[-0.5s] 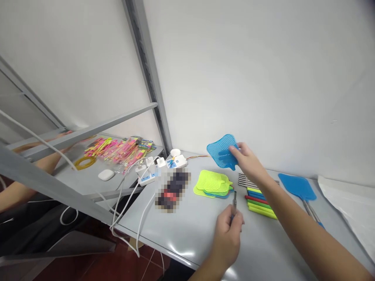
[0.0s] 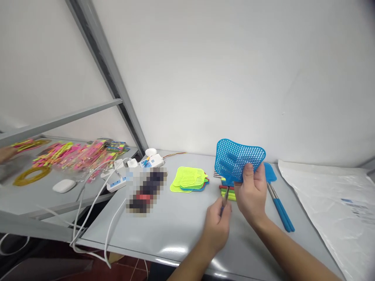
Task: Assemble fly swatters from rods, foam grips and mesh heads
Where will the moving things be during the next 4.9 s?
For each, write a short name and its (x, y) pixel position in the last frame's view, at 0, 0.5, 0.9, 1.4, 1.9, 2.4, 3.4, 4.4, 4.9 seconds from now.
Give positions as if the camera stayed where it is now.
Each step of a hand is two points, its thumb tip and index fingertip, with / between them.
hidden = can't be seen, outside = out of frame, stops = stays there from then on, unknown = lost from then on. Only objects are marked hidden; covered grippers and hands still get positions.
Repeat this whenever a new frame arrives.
telescopic rod with blue grip: (222, 209) (222, 210) (225, 212) (224, 213) (228, 209) (222, 203) (221, 220) (231, 215) (228, 206)
blue mesh head: (238, 161) (240, 167) (242, 167) (238, 167) (243, 162) (245, 157) (230, 166) (277, 170) (303, 175)
left hand: (230, 203)/(230, 214) (230, 204)/(232, 213) (233, 207)/(232, 218) (232, 207)/(232, 219) (235, 208)/(234, 221) (230, 202)/(229, 214) (222, 203)/(229, 217) (229, 217)/(228, 234) (221, 211)/(216, 225)
right hand: (250, 164)/(244, 159) (251, 170)/(245, 166) (254, 170)/(247, 166) (251, 169)/(243, 164) (254, 163)/(247, 156) (255, 160)/(250, 155) (226, 188)/(217, 195) (250, 193)/(241, 197) (251, 193)/(242, 194)

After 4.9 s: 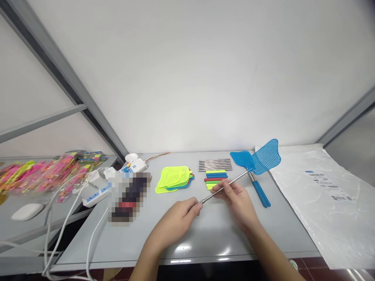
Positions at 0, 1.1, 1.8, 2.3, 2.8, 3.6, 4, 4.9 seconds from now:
telescopic rod with blue grip: (208, 197) (225, 186) (228, 186) (227, 187) (226, 188) (239, 181) (239, 182) (247, 194)
blue mesh head: (265, 157) (306, 136) (319, 142) (318, 119) (316, 124) (341, 128) (330, 129) hidden
left hand: (202, 203)/(200, 217) (179, 214)/(176, 228) (184, 209)/(183, 219) (189, 215)/(185, 231) (196, 211)/(190, 228) (182, 208)/(180, 219) (174, 214)/(177, 220) (160, 204)/(163, 210)
right hand: (227, 181)/(221, 183) (234, 175)/(227, 177) (235, 176)/(230, 181) (253, 162)/(247, 168) (236, 176)/(231, 180) (232, 180)/(229, 180) (241, 177)/(237, 178) (269, 173)/(261, 188)

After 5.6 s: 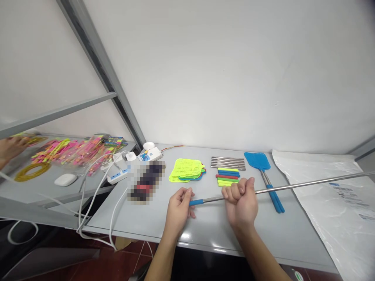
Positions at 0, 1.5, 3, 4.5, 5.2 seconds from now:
telescopic rod with blue grip: (264, 190) (233, 197) (191, 199) (209, 198) (223, 189)
blue mesh head: hidden (328, 184) (254, 190) (274, 174) (288, 173)
left hand: (193, 189)/(194, 197) (183, 189)/(181, 201) (163, 192)/(162, 200) (188, 204)/(188, 211) (205, 192)/(207, 194)
right hand: (254, 178)/(242, 193) (254, 181)/(243, 190) (261, 187)/(254, 183) (255, 177)/(245, 181) (268, 175)/(255, 174)

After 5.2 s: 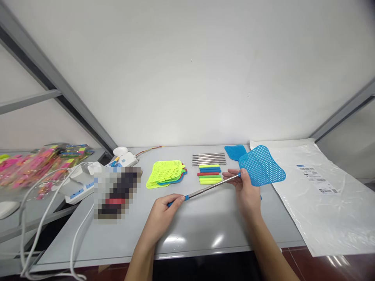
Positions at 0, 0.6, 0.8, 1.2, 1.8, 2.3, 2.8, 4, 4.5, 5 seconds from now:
telescopic rod with blue grip: (202, 190) (202, 194) (215, 200) (246, 178) (256, 175) (255, 176) (250, 175) (251, 177) (249, 176) hidden
blue mesh head: (261, 165) (243, 166) (235, 154) (246, 133) (244, 150) (243, 150) (240, 150) (244, 151) (241, 153) (239, 152)
assembled blue fly swatter: (244, 168) (244, 168) (244, 168) (244, 168) (243, 168) (240, 168) (236, 167) (235, 167) (231, 166) (231, 166)
left hand: (184, 197)/(187, 198) (197, 198)/(202, 202) (210, 200)/(216, 215) (227, 185)/(228, 184) (252, 189)/(252, 179) (250, 189)/(250, 179) (244, 189)/(245, 180) (244, 187)/(247, 178) (178, 170)/(180, 165) (167, 174)/(169, 169)
right hand: (244, 170)/(233, 170) (226, 173)/(215, 175) (221, 179)/(211, 178) (242, 173)/(240, 166) (252, 168)/(252, 172) (252, 174)/(252, 174) (247, 173)/(248, 173) (250, 174)/(251, 173) (238, 173)/(238, 172) (200, 152)/(201, 155)

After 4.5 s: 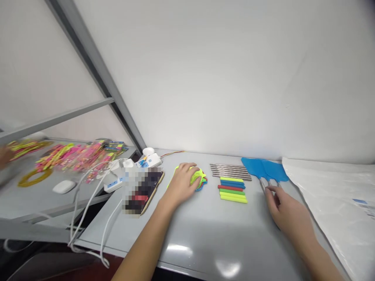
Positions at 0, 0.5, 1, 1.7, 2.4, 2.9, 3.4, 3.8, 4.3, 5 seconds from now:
steel telescopic rod: (227, 165) (224, 165) (225, 166) (247, 146) (259, 193) (246, 189) (242, 192) (236, 194) (234, 201) (235, 199)
neon yellow foam grip: (234, 200) (234, 200) (232, 199) (232, 199) (234, 203) (231, 201) (233, 204) (232, 206) stops
left hand: (200, 177)/(202, 172) (189, 179)/(190, 174) (219, 194)/(219, 196) (224, 201)/(222, 198) (245, 213)/(237, 207) (242, 207)/(234, 206) (240, 205)/(240, 206) (236, 206)/(240, 210) (236, 213)/(238, 218) (237, 208)/(235, 216)
right hand: (267, 193)/(267, 191) (223, 161)/(223, 164) (211, 163)/(212, 164) (246, 146)/(248, 142) (290, 169)/(285, 194) (263, 161)/(268, 187) (240, 174)/(246, 195) (235, 177)/(239, 198) (229, 191)/(234, 209) (233, 196)/(226, 192)

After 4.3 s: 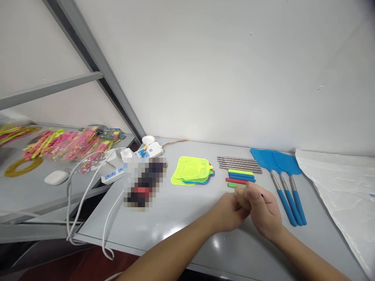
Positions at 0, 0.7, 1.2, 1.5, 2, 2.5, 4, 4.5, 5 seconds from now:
steel telescopic rod: (252, 199) (251, 196) (220, 171) (218, 171) (228, 175) (234, 189) (199, 191) (219, 195) (220, 196)
neon yellow foam grip: (241, 200) (240, 201) (219, 184) (217, 184) (223, 188) (220, 198) hidden hidden hidden
neon yellow mesh head: (195, 167) (195, 167) (195, 167) (195, 167) (195, 167) (195, 167) (216, 143) (241, 157) (244, 159)
left hand: (250, 209)/(251, 214) (252, 205)/(248, 212) (235, 182)/(227, 189) (236, 181)/(226, 187) (241, 185)/(233, 192) (236, 198)/(231, 208) (198, 198)/(206, 205) (219, 204)/(224, 211) (217, 205)/(224, 214)
right hand: (248, 189)/(253, 208) (257, 196)/(244, 189) (248, 199)/(246, 197) (247, 192)/(246, 190) (246, 194)/(249, 189) (248, 194)/(251, 190) (223, 136)/(218, 132) (253, 157)/(244, 148) (256, 160)/(247, 151)

